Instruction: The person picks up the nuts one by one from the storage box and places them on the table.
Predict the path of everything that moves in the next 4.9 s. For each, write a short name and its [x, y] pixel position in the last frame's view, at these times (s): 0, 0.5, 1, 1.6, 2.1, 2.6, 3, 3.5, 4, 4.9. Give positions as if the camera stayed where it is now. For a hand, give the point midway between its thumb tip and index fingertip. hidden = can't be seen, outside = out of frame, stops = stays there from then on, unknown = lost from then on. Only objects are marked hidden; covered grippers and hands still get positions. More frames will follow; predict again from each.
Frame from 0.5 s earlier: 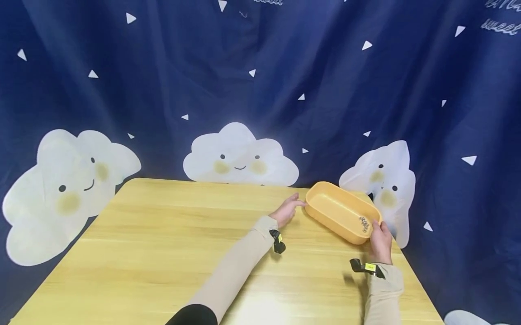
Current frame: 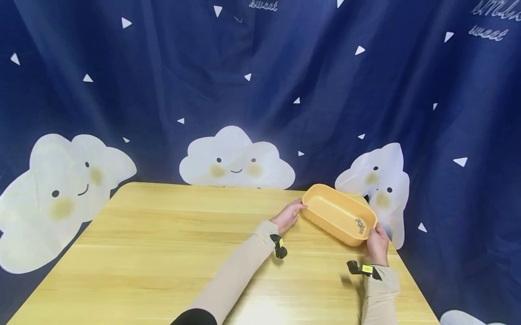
yellow plastic storage box: [339, 214] [334, 215] [330, 216] [329, 217] [329, 217] [324, 217] [316, 218] [305, 220] [296, 222] [283, 226]
left hand: [303, 204] [299, 205] [293, 209] [297, 200] [296, 202] [289, 205] [282, 208] [272, 215] [263, 221] [248, 229]
right hand: [376, 224] [372, 223] [367, 224] [371, 223] [369, 223] [364, 221] [355, 219] [344, 217] [334, 216] [319, 217]

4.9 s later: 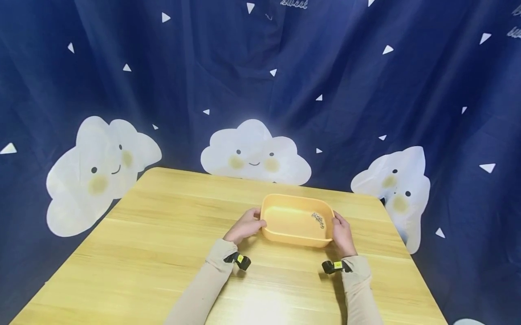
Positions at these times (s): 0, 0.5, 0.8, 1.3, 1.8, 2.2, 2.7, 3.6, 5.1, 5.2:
right hand: [334, 215] [328, 215] [328, 211] [327, 203] [327, 203] [326, 209] [324, 213] [324, 212] [327, 224] [328, 224]

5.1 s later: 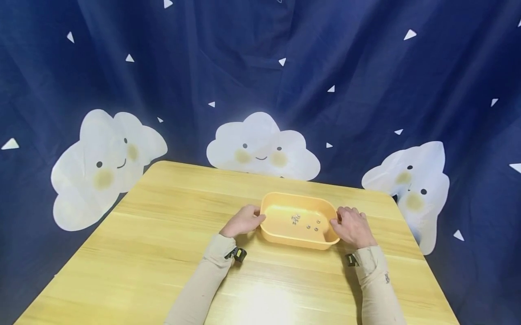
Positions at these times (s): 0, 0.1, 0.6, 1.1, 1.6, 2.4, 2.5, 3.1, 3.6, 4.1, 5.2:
left hand: [265, 217] [266, 217] [263, 212] [258, 205] [261, 203] [284, 220] [284, 223] [279, 232] [280, 229] [280, 230] [286, 230]

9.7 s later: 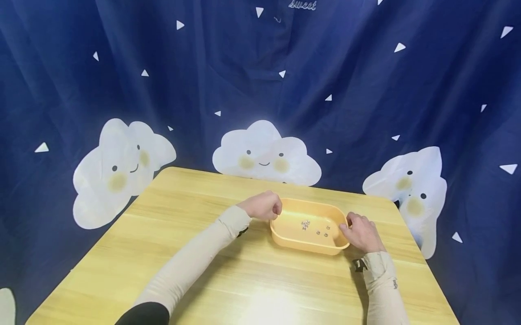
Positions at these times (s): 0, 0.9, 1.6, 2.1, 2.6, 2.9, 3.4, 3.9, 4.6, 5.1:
small metal nut: [275, 215] [266, 210] [260, 212] [254, 215] [250, 218] stops
left hand: [275, 217] [267, 211] [259, 215] [252, 218] [249, 221] [249, 222] [247, 221] [247, 221] [241, 220] [244, 202]

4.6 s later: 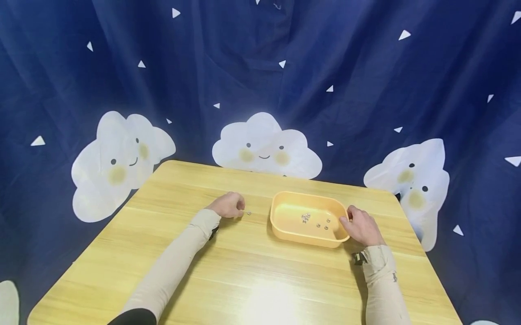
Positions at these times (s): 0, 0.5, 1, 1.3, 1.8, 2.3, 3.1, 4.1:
left hand: [241, 214] [244, 196] [261, 188] [273, 190] [291, 200] [301, 206] [304, 216] [305, 215]

